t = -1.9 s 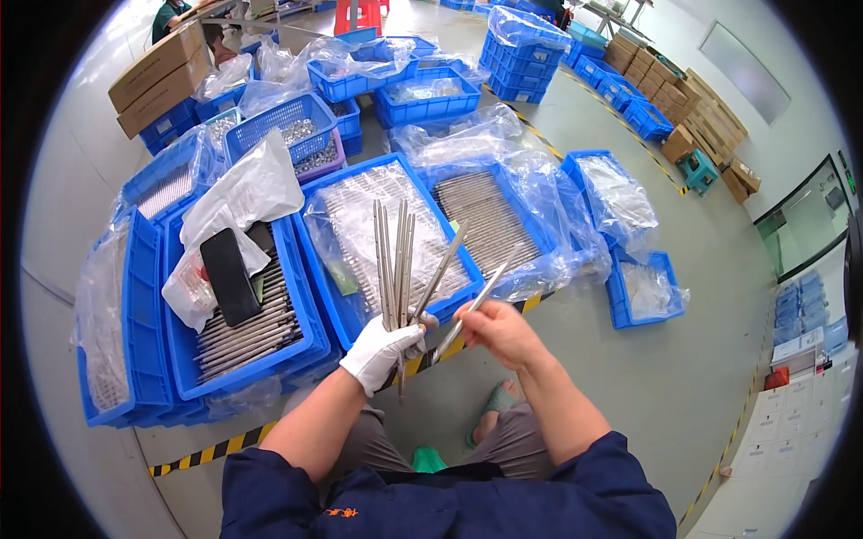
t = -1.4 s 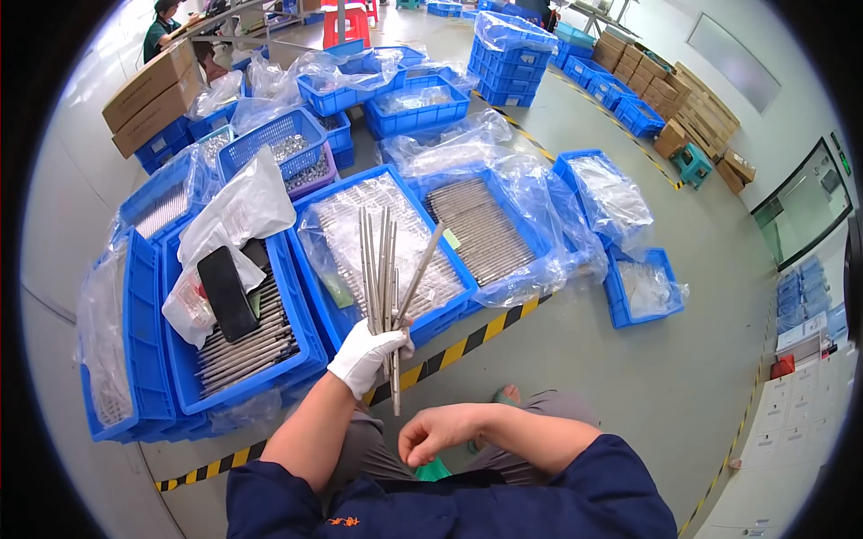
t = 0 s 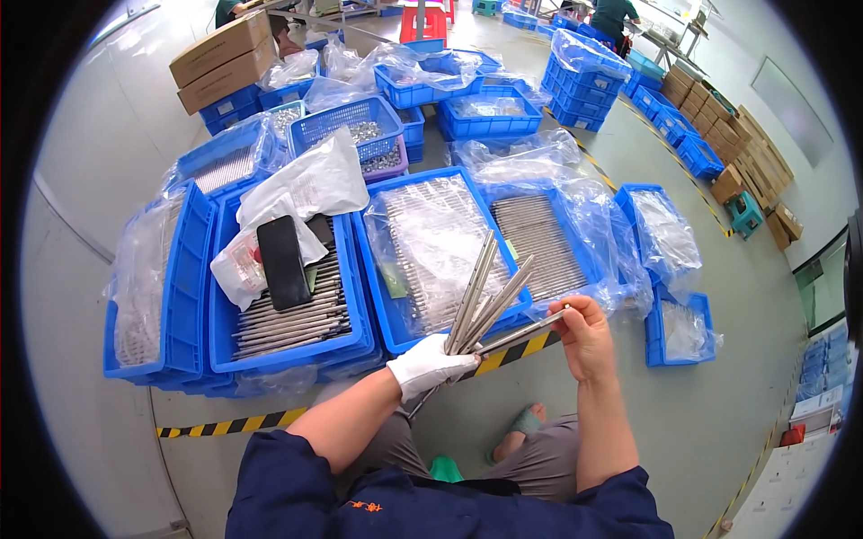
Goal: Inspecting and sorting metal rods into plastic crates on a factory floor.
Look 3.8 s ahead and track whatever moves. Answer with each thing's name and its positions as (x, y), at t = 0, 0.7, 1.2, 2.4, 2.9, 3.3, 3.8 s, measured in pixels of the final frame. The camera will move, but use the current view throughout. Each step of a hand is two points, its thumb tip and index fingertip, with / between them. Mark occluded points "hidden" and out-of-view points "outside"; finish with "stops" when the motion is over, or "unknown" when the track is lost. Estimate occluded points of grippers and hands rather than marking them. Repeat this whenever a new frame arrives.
bundle of steel rods: (469, 321) (473, 319) (467, 318) (469, 324) (486, 341) (475, 342) (462, 343)
left hand: (480, 362)/(480, 357) (486, 362)/(484, 357) (482, 350)/(485, 352) (475, 367)/(482, 359) (482, 381)/(482, 376) (487, 376)/(487, 373) (486, 373)/(485, 365)
right hand: (563, 313)/(562, 302) (510, 343)/(508, 328) (496, 343)/(491, 335) (542, 305)/(536, 301) (538, 321)/(532, 317) (521, 325)/(515, 320) (559, 309)/(552, 304)

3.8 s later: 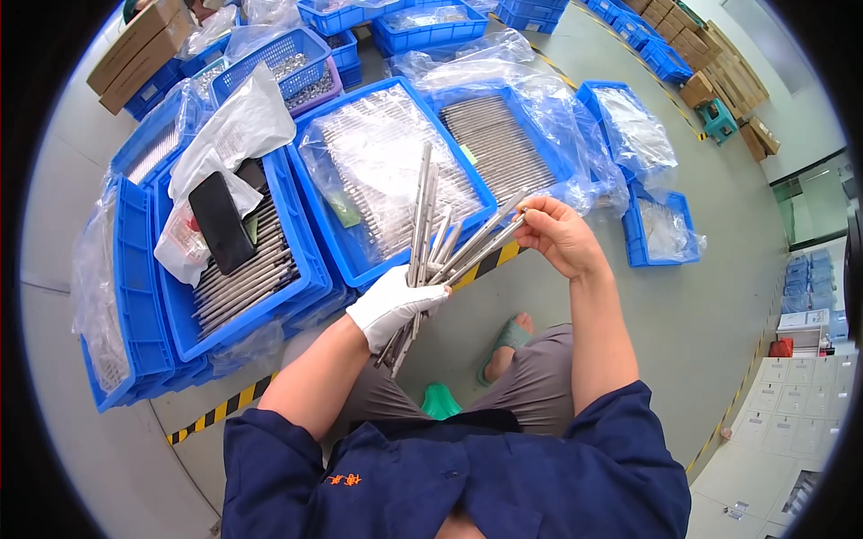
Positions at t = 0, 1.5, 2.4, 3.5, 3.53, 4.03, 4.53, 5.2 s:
bundle of steel rods: (423, 264) (414, 250) (434, 258) (409, 251) (410, 251) (369, 232) (443, 288) (438, 294)
left hand: (455, 295)/(454, 285) (447, 273)/(449, 256) (442, 303)/(453, 287) (439, 266)/(446, 238) (440, 267)/(446, 241) (392, 240)/(389, 212) (458, 315)/(463, 310) (450, 317)/(457, 307)
right hand: (529, 211)/(521, 207) (445, 280)/(444, 289) (540, 213)/(535, 202) (438, 288)/(435, 296) (437, 290)/(435, 299) (426, 408)/(420, 407) (520, 203)/(512, 202) (454, 275)/(449, 270)

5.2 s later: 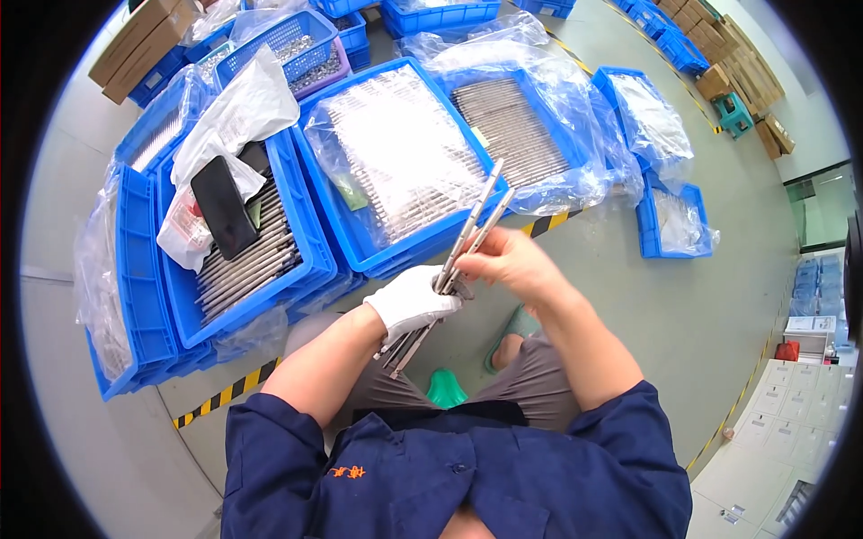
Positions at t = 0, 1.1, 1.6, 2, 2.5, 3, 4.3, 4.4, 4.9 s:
bundle of steel rods: (445, 279) (407, 244) (388, 225) (459, 279) (465, 278) (466, 285) (434, 288) (434, 280) (418, 252)
left hand: (456, 304)/(465, 293) (434, 248)/(431, 219) (412, 222)/(411, 200) (457, 309)/(477, 299) (465, 310)/(481, 302) (464, 314)/(480, 308) (457, 303)/(466, 279) (469, 292)/(469, 245) (446, 240)/(453, 242)
right hand: (461, 260)/(456, 254) (426, 316)/(419, 318) (422, 363)/(418, 367) (550, 180)/(533, 181) (550, 190)/(535, 180) (563, 201)/(548, 190) (462, 242)/(456, 240) (521, 198)/(515, 195) (447, 261)/(433, 277)

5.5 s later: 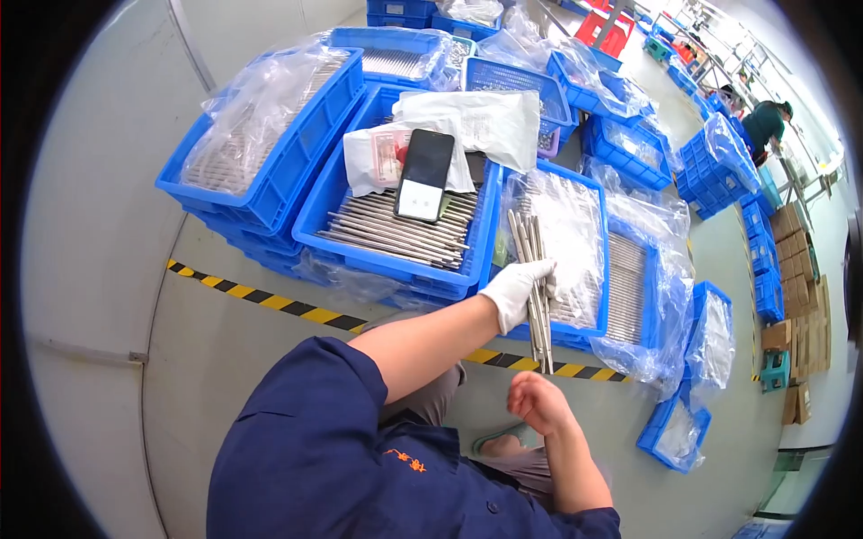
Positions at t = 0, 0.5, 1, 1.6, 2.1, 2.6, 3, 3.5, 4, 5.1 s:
bundle of steel rods: (534, 286) (572, 327) (557, 408) (550, 428) (494, 320) (410, 15) (403, 51) (413, 71) (417, 73) hidden
left hand: (553, 264)/(553, 271) (591, 348)/(588, 333) (547, 448)/(541, 443) (498, 385)/(506, 403) (471, 395)/(475, 388) (414, 42)/(406, 54) (401, 73)/(397, 77) (417, 86)/(416, 86) (415, 79)/(410, 80) (408, 44)/(416, 36)
right hand: (521, 386)/(514, 382) (582, 352)/(570, 332) (596, 420)/(569, 370) (568, 410)/(570, 414) (513, 312)/(502, 301) (454, 227)/(458, 220) (449, 248)/(451, 241) (446, 254)/(446, 244) (445, 259)/(447, 244) (446, 234)/(451, 230)

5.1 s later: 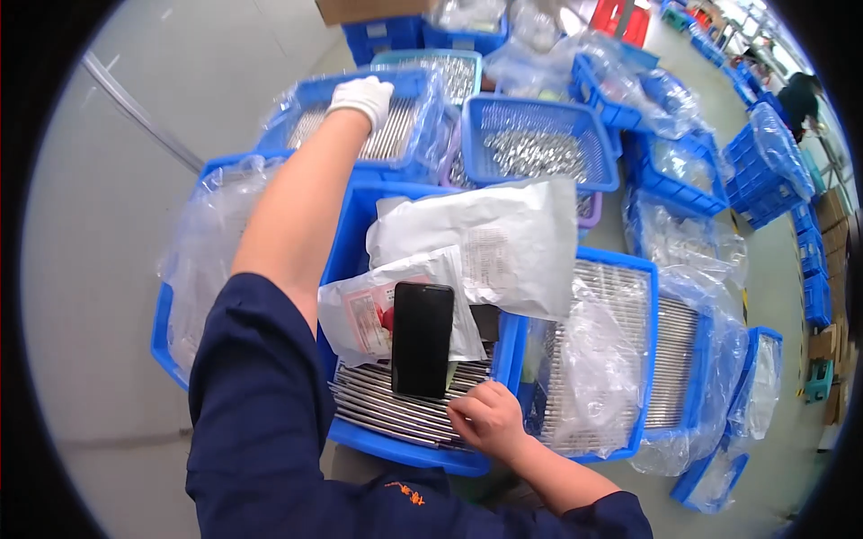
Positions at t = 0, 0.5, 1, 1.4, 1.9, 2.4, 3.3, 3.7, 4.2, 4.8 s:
bundle of steel rods: hidden hidden hidden hidden (680, 325) (667, 305) (664, 334) (679, 328) (668, 496) outside
left hand: (376, 106)/(385, 88) (585, 403)/(621, 356) outside (649, 495)/(660, 477) (661, 344)/(660, 331) (646, 326)/(645, 296) (652, 336)/(647, 331) (664, 334)/(660, 326) (623, 521)/(616, 505) (556, 530)/outside
right hand: (453, 409)/(458, 408) (563, 476)/(557, 472) outside outside outside outside/(630, 534) (633, 533)/(634, 527) outside (622, 538)/(628, 524) outside

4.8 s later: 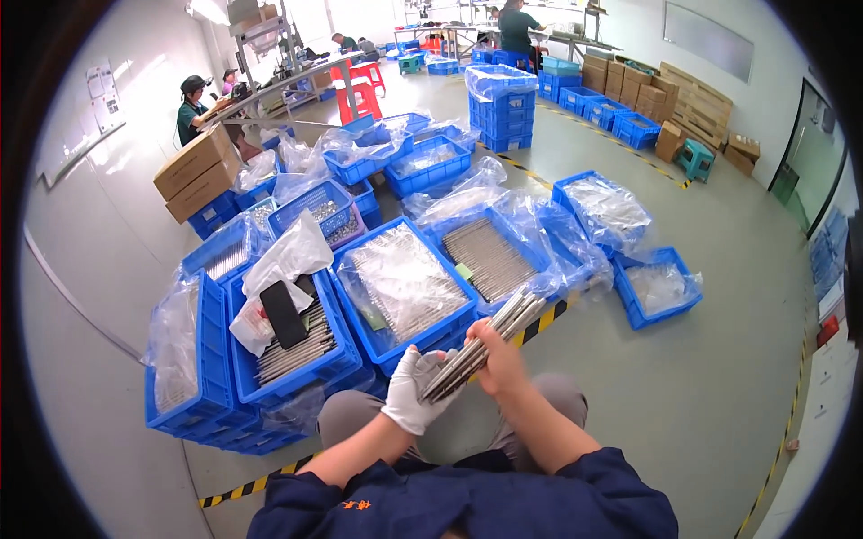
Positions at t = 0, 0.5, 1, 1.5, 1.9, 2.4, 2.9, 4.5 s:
bundle of steel rods: (483, 345) (449, 304) (425, 298) (422, 299) (430, 304) (424, 300) (424, 299) (403, 291)
left hand: (412, 347)/(440, 358) (454, 343)/(458, 344) (431, 327)/(434, 337) (429, 332)/(432, 333) (439, 339)/(443, 343) (428, 336)/(435, 336) (428, 336)/(432, 336) (420, 320)/(425, 323)
right hand: (477, 326)/(478, 329) (456, 288)/(449, 298) (466, 308)/(454, 300) (496, 266)/(484, 257) (494, 271)/(489, 260) (497, 274)/(491, 264) (438, 334)/(435, 327) (442, 402)/(438, 402)

